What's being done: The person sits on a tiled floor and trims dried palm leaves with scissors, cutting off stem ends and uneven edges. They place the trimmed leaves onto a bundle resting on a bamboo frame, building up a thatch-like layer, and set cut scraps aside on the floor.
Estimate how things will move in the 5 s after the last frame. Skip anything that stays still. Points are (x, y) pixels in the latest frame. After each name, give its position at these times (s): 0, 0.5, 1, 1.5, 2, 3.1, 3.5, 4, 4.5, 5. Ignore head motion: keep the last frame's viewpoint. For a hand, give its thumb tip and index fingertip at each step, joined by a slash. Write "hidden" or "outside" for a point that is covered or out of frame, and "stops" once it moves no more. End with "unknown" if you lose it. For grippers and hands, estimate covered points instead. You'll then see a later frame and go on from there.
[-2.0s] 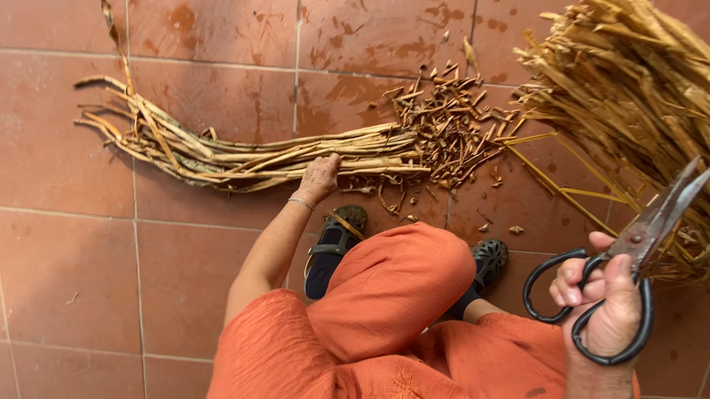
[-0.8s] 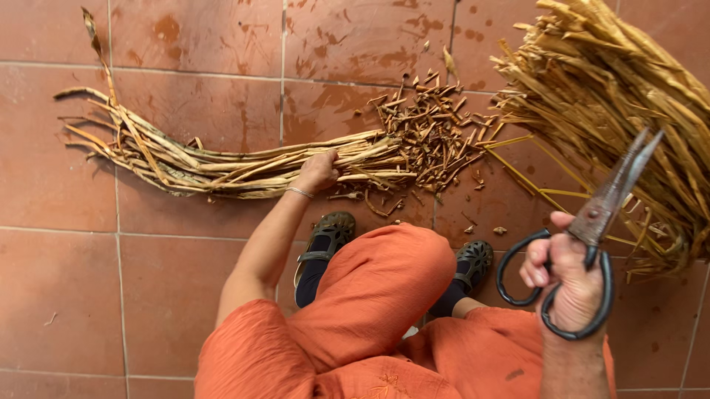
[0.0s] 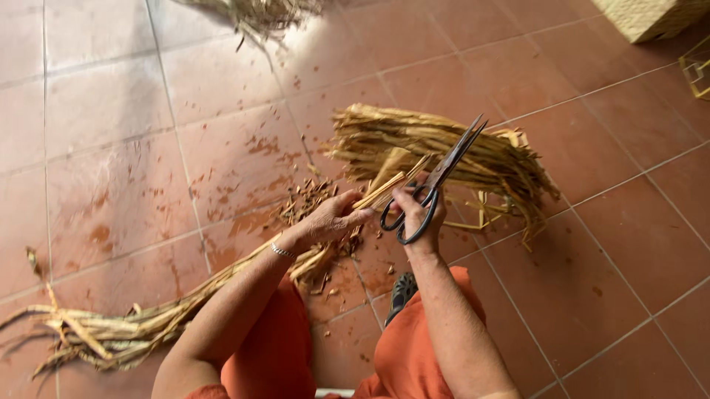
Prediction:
black-handled metal scissors: (433, 183) (439, 182) (415, 196) (424, 206) (420, 208) stops
small bunch of dried leaf strips: (316, 231) (370, 203) (351, 197) (358, 204) stops
left hand: (369, 214)/(367, 204) (385, 199)/(387, 200) (367, 184)/(368, 188) (376, 197)/(374, 203) (375, 196)/(373, 203) (381, 200)/(389, 204) (383, 202)/(390, 210) (383, 206)/(386, 217) (378, 197)/(386, 209) (381, 202)/(386, 215)
right hand: (399, 190)/(417, 177) (403, 193)/(418, 179) (420, 206)/(399, 204) (425, 216)/(407, 218) (432, 218)/(404, 209) (421, 220)/(402, 211) (419, 216)/(402, 219) (426, 215)/(401, 211) (429, 216)/(401, 209) (421, 218)/(403, 224)

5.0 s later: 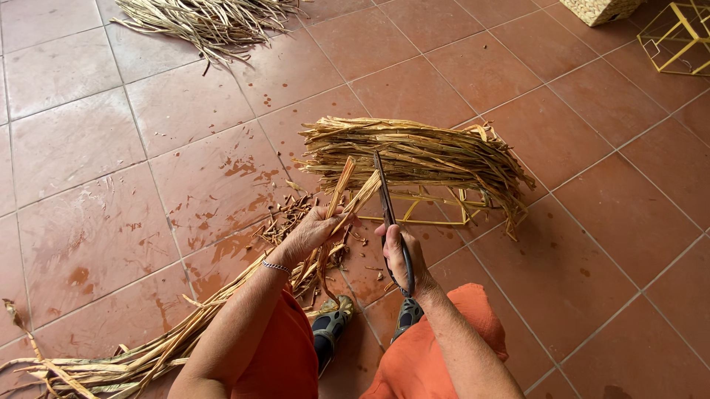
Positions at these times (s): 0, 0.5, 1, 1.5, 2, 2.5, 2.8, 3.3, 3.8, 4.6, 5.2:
black-handled metal scissors: (389, 218) (388, 216) (389, 209) (394, 211) (421, 199) (427, 194) (433, 194) (434, 196) (426, 197) (377, 211) (378, 211)
small bunch of dried leaf strips: (330, 225) (329, 227) (329, 225) (328, 221) (327, 230) (337, 239) (341, 237) (345, 232) (346, 234) (329, 218) (330, 217)
left hand: (351, 215)/(359, 228) (353, 218)/(358, 233) (349, 209)/(357, 220) (349, 207)/(355, 212) (350, 219)/(350, 229) (358, 230)/(361, 241) (365, 229)/(374, 230) (357, 233)/(358, 209) (370, 223)/(366, 226) (349, 201)/(347, 210) (350, 200)/(348, 211)
right hand: (394, 227)/(379, 234) (397, 223)/(376, 230) (404, 217)/(378, 222) (412, 212)/(381, 216) (436, 194)/(410, 201) (399, 214)/(405, 194) (399, 217)/(409, 196) (399, 211)/(414, 196) (391, 212)/(404, 200) (384, 220)/(366, 216) (378, 220)/(368, 227)

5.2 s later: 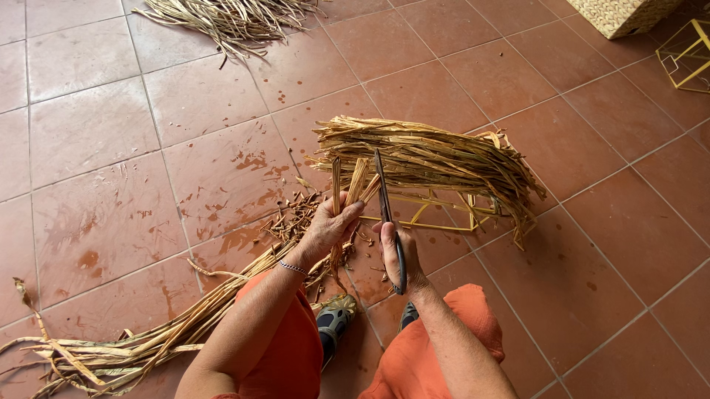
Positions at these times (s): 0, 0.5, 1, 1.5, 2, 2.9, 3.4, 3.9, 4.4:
black-handled metal scissors: (387, 216) (400, 206) (404, 202) (408, 203) (448, 200) (550, 223) (478, 222) (381, 237) (373, 235)
small bunch of dried leaf strips: (339, 218) (342, 220) (349, 233) (351, 246) (337, 251) (384, 219) (317, 236) (307, 243) (313, 243)
left hand: (360, 202)/(357, 213) (357, 203)/(363, 214) (371, 245)/(372, 220) (380, 258)/(369, 240) (341, 237)/(368, 249) (250, 169)/(256, 166) (289, 166)/(289, 166) (316, 184)/(325, 188) (327, 190)/(332, 199)
right hand: (387, 225)/(376, 231) (400, 215)/(386, 212) (374, 224)/(386, 205) (378, 220)/(391, 218) (408, 218)/(415, 211) (508, 226)/(517, 222) (459, 231)/(479, 232) (392, 251)/(374, 244) (381, 246)/(366, 247)

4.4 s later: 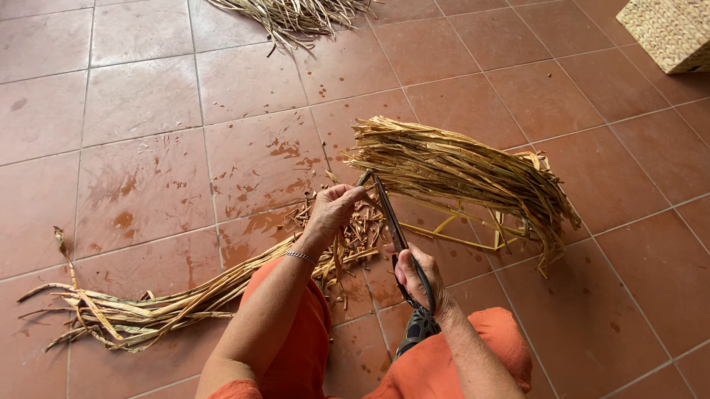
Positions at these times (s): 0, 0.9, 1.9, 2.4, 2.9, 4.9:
black-handled metal scissors: (398, 239) (407, 259) (400, 265) (383, 249) (384, 253) (409, 289)
small bunch of dried leaf strips: (337, 238) (326, 236) (318, 242) (331, 251) (324, 250) (386, 88)
left hand: (359, 188)/(362, 198) (330, 179)/(331, 182) (313, 185)/(317, 189) (335, 204)/(338, 209) (330, 202)/(330, 209) (428, 63)/(446, 36)
right hand: (405, 251)/(388, 250) (423, 254)/(390, 268) (398, 253)/(386, 272) (364, 261)/(393, 254) (367, 271)/(397, 263) (398, 312)/(421, 304)

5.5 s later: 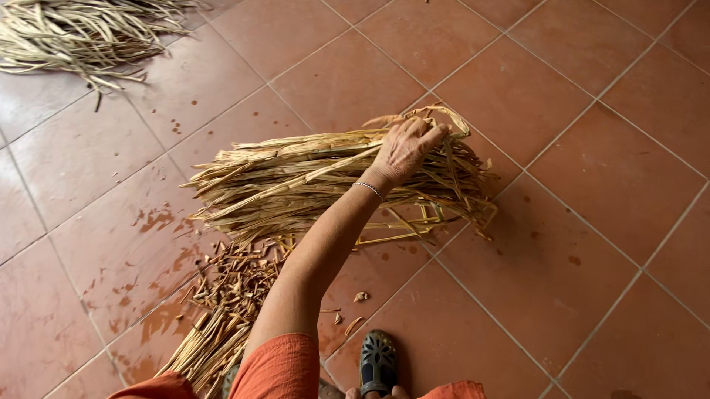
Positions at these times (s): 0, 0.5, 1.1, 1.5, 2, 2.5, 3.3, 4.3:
black-handled metal scissors: (331, 391) (335, 388) (322, 385) (333, 382) (320, 380) (343, 333) (316, 318) (304, 285)
small bunch of dried leaf strips: (333, 168) (312, 150) (312, 150) (312, 150) hidden hidden hidden hidden
small bunch of dried leaf strips: hidden hidden hidden hidden hidden hidden (158, 397) outside
left hand: (426, 142)/(444, 126) (419, 172)/(427, 133) (308, 169)/(324, 140) (315, 170)/(326, 142) (258, 225)/(259, 197) (194, 345)/(194, 338) (203, 358)/(198, 353) outside
right hand: outside/(351, 383) outside/(340, 389) outside/(334, 381) outside/(339, 379) outside/(343, 382) (334, 366)/(359, 331) (310, 351)/(333, 313) (286, 308)/(318, 277)

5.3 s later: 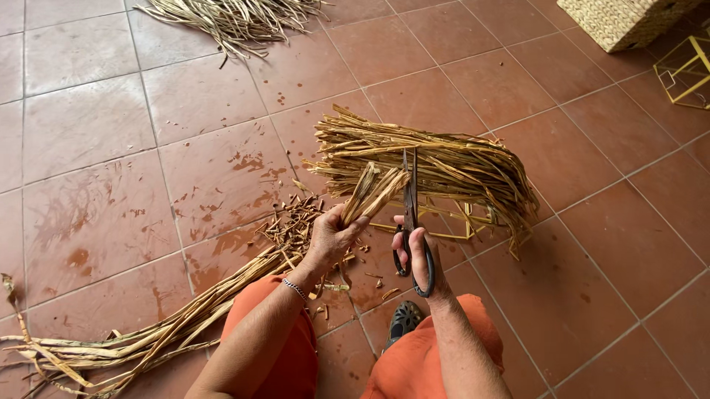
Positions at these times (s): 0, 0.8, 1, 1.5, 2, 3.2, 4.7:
black-handled metal scissors: (410, 219) (409, 223) (408, 222) (407, 223) (405, 222) (426, 220) (389, 228)
left hand: (366, 218)/(366, 214) (367, 220)/(365, 222) (367, 221)/(366, 223) (364, 225)/(361, 225) (360, 221)/(357, 220) stops
right hand: (423, 229)/(397, 218) (411, 232)/(394, 237) (408, 232)/(391, 237) (418, 228)/(390, 236) (422, 231)/(388, 227) (437, 226)/(405, 224) (395, 235)/(375, 238)

